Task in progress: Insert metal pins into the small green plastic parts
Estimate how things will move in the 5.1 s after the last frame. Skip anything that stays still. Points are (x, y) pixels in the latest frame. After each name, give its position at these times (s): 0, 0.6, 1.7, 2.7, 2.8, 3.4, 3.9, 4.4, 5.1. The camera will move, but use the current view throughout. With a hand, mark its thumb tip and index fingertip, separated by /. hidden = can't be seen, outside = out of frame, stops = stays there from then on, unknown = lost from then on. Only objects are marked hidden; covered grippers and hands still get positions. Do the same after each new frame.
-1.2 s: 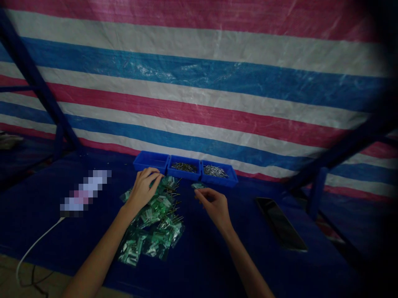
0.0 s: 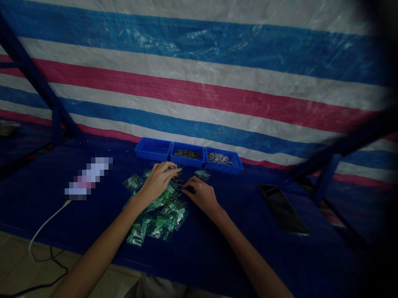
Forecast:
metal pin: (181, 190) (188, 180) (187, 185) (188, 187) (186, 189) (193, 178) hidden hidden hidden
left hand: (176, 174)/(183, 169) (187, 183)/(190, 179) (185, 184)/(184, 184) (187, 185)/(185, 184) (188, 186)/(186, 184) (184, 184)/(184, 174) (178, 179)/(180, 179) (183, 192)/(181, 191) (182, 191)/(186, 188)
right hand: (184, 190)/(184, 189) (191, 184)/(189, 181) (188, 188)/(187, 186) (188, 190)/(187, 191) (185, 192)/(185, 194) (198, 173)/(193, 172) (198, 166)/(195, 157) (186, 186)/(184, 179) (189, 182)/(188, 181)

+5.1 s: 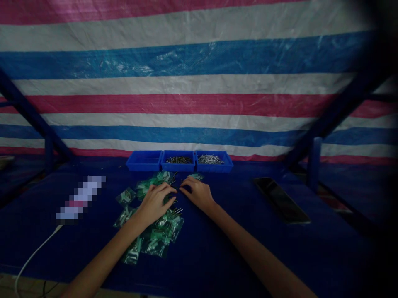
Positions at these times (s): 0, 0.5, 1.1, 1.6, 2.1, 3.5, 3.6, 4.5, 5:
metal pin: (178, 190) (180, 183) (179, 186) (180, 187) (182, 177) hidden hidden hidden hidden
metal pin: hidden hidden hidden hidden hidden (180, 189) (181, 187) (180, 183) (179, 181)
left hand: (174, 197)/(178, 193) (176, 187)/(179, 182) (177, 187)/(178, 186) (179, 187)/(178, 187) (175, 197)/(172, 194) (179, 187)/(180, 188) (180, 188)/(180, 188) (177, 185)/(177, 185) (176, 182)/(177, 180)
right hand: (182, 188)/(181, 187) (186, 186)/(182, 183) (182, 189)/(179, 185) (182, 187)/(181, 186) (186, 172)/(184, 172) (183, 190)/(182, 190) (183, 188)/(181, 188) (183, 182)/(181, 182) (184, 182)/(183, 182)

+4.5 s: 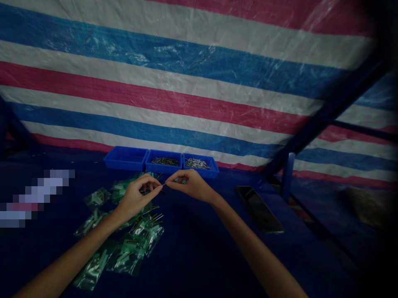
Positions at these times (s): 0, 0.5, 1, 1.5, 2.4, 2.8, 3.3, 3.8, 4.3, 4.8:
metal pin: (164, 185) (164, 182) (173, 178) hidden hidden hidden hidden hidden hidden hidden
metal pin: hidden hidden hidden hidden (161, 180) (161, 182) (160, 173) (154, 184) (172, 164) hidden
left hand: (161, 186)/(161, 186) (159, 183)/(161, 182) (152, 182)/(152, 183) (150, 180)/(153, 180) (152, 184)/(145, 190) (159, 189)/(162, 181) (155, 178)/(157, 175) (153, 176)/(153, 177) (154, 174)/(151, 165) (155, 206)/(156, 199)
right hand: (168, 184)/(165, 183) (168, 184)/(167, 184) (176, 179)/(175, 180) (170, 172)/(168, 170) (168, 182)/(163, 180) (164, 182)/(162, 181) (165, 174)/(163, 175) (156, 184)/(154, 188) (174, 163)/(172, 161) (158, 208)/(156, 201)

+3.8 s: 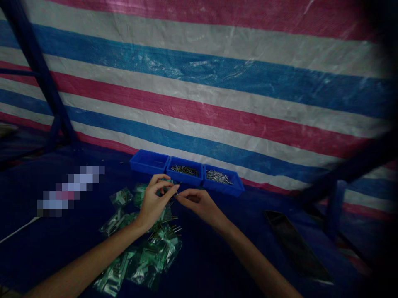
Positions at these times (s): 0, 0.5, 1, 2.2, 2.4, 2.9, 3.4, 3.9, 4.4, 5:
pile of green plastic packets: (142, 244) (142, 244) (142, 244) (142, 244) (142, 244) (142, 244) (142, 244) (142, 244) (135, 236) (134, 233)
bunch of dark metal pins: hidden hidden (169, 231) (169, 231) (169, 231) (165, 227) (176, 207) stops
small green plastic packet: hidden hidden hidden (174, 200) (166, 199) (165, 193) hidden hidden hidden hidden
metal pin: (177, 195) (194, 175) hidden hidden hidden hidden hidden hidden hidden hidden
left hand: (177, 186)/(176, 187) (177, 184)/(175, 174) (176, 219)/(177, 210) (170, 184)/(170, 192) (174, 188)/(174, 191) (168, 207)/(172, 186) (169, 212)/(175, 190) (162, 208)/(171, 191) (161, 200)/(169, 192) (163, 197)/(165, 185)
right hand: (179, 195)/(176, 199) (197, 175)/(194, 172) (176, 220)/(175, 213) (182, 206)/(182, 202) (176, 200)/(173, 190) (168, 234)/(167, 229) (181, 213)/(177, 208) (174, 217)/(169, 200) (171, 216)/(169, 201) (171, 217)/(172, 195)

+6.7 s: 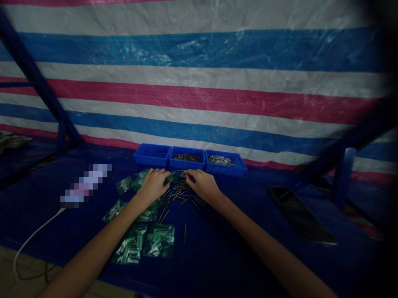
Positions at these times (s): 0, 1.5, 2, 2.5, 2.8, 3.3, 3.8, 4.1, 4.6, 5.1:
bunch of dark metal pins: (182, 194) (178, 186) (178, 186) (174, 191) (176, 189) (178, 189) hidden hidden hidden hidden
left hand: (170, 182)/(173, 175) (163, 182)/(159, 173) (155, 170)/(155, 168) (167, 197)/(165, 174) (165, 192)/(164, 177) (155, 172)/(158, 162) (164, 174)/(159, 166) (165, 185)/(159, 168) (153, 179)/(157, 170) (162, 181)/(159, 172)
right hand: (188, 176)/(183, 174) (180, 190)/(174, 180) (181, 191)/(173, 179) (173, 198)/(165, 181) (174, 194)/(168, 179) (171, 174)/(166, 167) (168, 178)/(168, 170) (170, 180)/(161, 165) (163, 187)/(158, 183) (171, 181)/(169, 178)

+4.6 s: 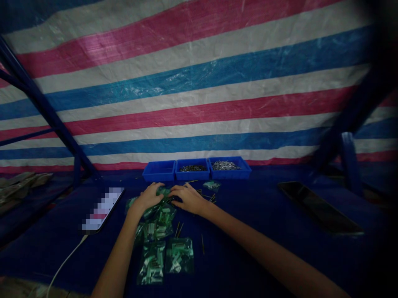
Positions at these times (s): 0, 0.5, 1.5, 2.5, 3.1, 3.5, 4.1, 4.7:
pile of green plastic packets: (157, 229) (157, 229) (155, 230) (150, 225) (152, 218) (149, 213) (148, 213) (149, 208)
bunch of dark metal pins: hidden hidden (190, 196) (190, 196) (189, 195) (191, 196) (189, 199) (206, 202)
left hand: (162, 195)/(165, 186) (171, 196)/(168, 188) (165, 187)/(165, 181) (196, 266)/(182, 210) (170, 240)/(167, 213) (162, 232)/(173, 213) (172, 227)/(175, 206) (205, 211)/(205, 190)
right hand: (173, 202)/(168, 199) (180, 194)/(178, 192) (166, 209)/(159, 209) (193, 234)/(192, 227) (192, 218)/(187, 214) (195, 210)/(189, 204) (193, 217)/(185, 212) (212, 204)/(208, 198)

